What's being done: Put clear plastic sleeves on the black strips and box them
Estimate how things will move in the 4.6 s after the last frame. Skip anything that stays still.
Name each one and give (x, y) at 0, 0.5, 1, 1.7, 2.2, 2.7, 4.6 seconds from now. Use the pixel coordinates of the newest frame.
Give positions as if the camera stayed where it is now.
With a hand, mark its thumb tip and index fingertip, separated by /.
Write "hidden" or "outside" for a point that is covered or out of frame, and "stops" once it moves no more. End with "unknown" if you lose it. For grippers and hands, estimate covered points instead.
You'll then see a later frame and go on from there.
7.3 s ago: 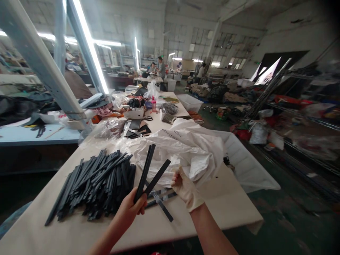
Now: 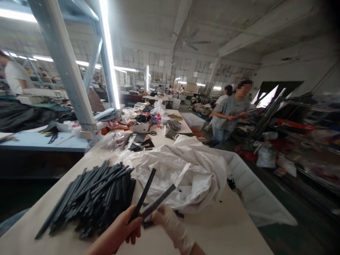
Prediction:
black strip: (158, 202) (175, 210) (172, 224) (163, 231) (163, 231) (163, 231) hidden
black strip: (143, 195) (164, 199) (168, 183) (171, 169) (161, 179) (168, 183) (171, 219)
bunch of clear plastic sleeves: hidden hidden hidden (178, 195) (165, 200) (177, 204) hidden
clear plastic sleeve: (178, 180) (181, 204) (173, 224) (171, 227) (171, 227) (171, 227) hidden
left hand: (147, 216)/(141, 220) (162, 221)/(161, 224) (164, 217)/(163, 220) (173, 181)/(172, 186) (163, 197)/(161, 196) (164, 202)/(164, 205) (165, 210)/(163, 212)
right hand: (148, 212)/(145, 212) (175, 204)/(165, 205) unknown

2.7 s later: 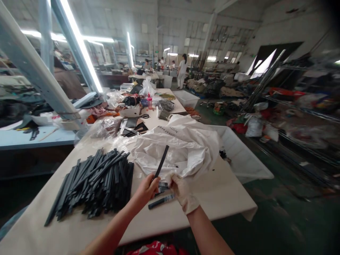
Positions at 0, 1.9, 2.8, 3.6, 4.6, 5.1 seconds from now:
black strip: (161, 163) (169, 191) hidden hidden hidden hidden
black strip: hidden hidden hidden (114, 157) (149, 168) (158, 174)
bunch of clear plastic sleeves: (172, 180) hidden (159, 178) (160, 175) (167, 159) hidden
clear plastic sleeve: hidden hidden hidden hidden (166, 156) (170, 165)
left hand: (158, 181)/(159, 183) (163, 186)/(161, 187) (160, 186)/(159, 180) (117, 162)/(116, 161) (144, 175)/(143, 181) (151, 181)/(152, 178)
right hand: (170, 173)/(172, 179) (174, 189)/(169, 198) (161, 163)/(155, 164) (160, 168)/(161, 173) (163, 154)/(163, 158) (157, 174)/(156, 179)

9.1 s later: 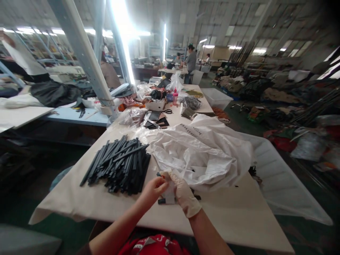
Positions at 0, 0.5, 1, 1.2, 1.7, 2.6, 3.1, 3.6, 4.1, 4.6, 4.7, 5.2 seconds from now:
black strip: (130, 152) (130, 152) (137, 148) (150, 146) (169, 175) (187, 204) (188, 191) hidden hidden hidden hidden hidden
black strip: hidden hidden hidden hidden hidden hidden hidden hidden (128, 149) (152, 165) (161, 175) (166, 182)
bunch of clear plastic sleeves: (169, 190) (171, 187) (182, 173) (186, 169) (189, 182) (197, 213) (199, 204) (184, 181) (181, 169) (186, 172) (184, 173) (187, 178)
clear plastic sleeve: hidden hidden hidden hidden (185, 164) (194, 198) (188, 197) hidden hidden hidden hidden hidden
left hand: (169, 185)/(167, 188) (166, 180)/(165, 184) (136, 150)/(138, 150) (148, 153)/(150, 152) (172, 175)/(173, 179) (180, 202)/(176, 209) (182, 198)/(181, 201) (179, 168)/(179, 173) (132, 151)/(129, 150) (148, 166)/(150, 165) (157, 179)/(158, 180) (161, 187)/(162, 189)
right hand: (171, 173)/(168, 171) (164, 187)/(163, 187) unknown

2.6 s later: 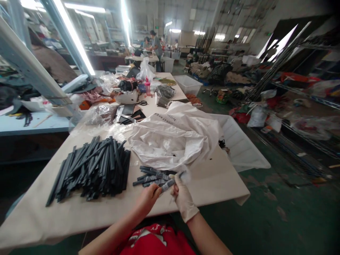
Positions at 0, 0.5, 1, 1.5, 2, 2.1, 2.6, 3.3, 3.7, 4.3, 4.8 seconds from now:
black strip: (163, 188) (166, 176) hidden hidden hidden hidden hidden hidden hidden hidden hidden
black strip: hidden hidden hidden (99, 152) (127, 162) (136, 168) (141, 174) (164, 179) (173, 186) (170, 182) hidden
bunch of clear plastic sleeves: (176, 193) (179, 184) (162, 168) (158, 158) (161, 160) (159, 161) (162, 164) (181, 173) (180, 174) (178, 176) (154, 175)
clear plastic sleeve: hidden hidden hidden hidden hidden hidden (161, 156) (172, 174) (185, 180) (175, 180) hidden
left hand: (161, 189)/(158, 196) (165, 184)/(165, 186) (156, 157)/(157, 162) (105, 152)/(101, 152) (122, 164)/(124, 162) (131, 173)/(133, 174) (136, 180)/(138, 182) (162, 179)/(160, 186) (174, 188)/(172, 194) (173, 177)/(173, 182) (116, 160)/(118, 157)
right hand: (176, 176)/(171, 180) (179, 174)/(176, 174) (159, 158)/(158, 160) (157, 151)/(158, 158) (162, 149)/(162, 155) (160, 150)/(160, 156) (161, 156)/(161, 163) (178, 166)/(175, 172) (183, 179)/(178, 180) (180, 167)/(173, 167) (154, 168)/(155, 172)

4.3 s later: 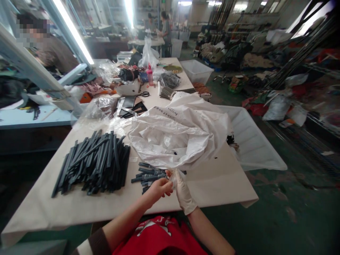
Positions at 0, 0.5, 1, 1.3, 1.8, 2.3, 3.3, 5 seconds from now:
black strip: hidden (103, 156) (98, 147) (123, 167) (137, 182) (156, 187) (167, 183) hidden
bunch of clear plastic sleeves: (174, 181) (145, 181) (148, 165) (143, 163) hidden hidden hidden (137, 198)
clear plastic sleeve: hidden hidden hidden hidden (154, 172) (166, 182) (171, 183) hidden
left hand: (168, 182)/(168, 186) (107, 161)/(110, 157) (97, 153)/(102, 151) (117, 172)/(123, 175) (135, 187)/(131, 195) (157, 189)/(153, 197) (163, 186)/(165, 184) unknown
right hand: (176, 171)/(169, 170) (145, 174)/(147, 177) (149, 153)/(149, 158) (144, 151)/(145, 157) (153, 169)/(150, 174) unknown

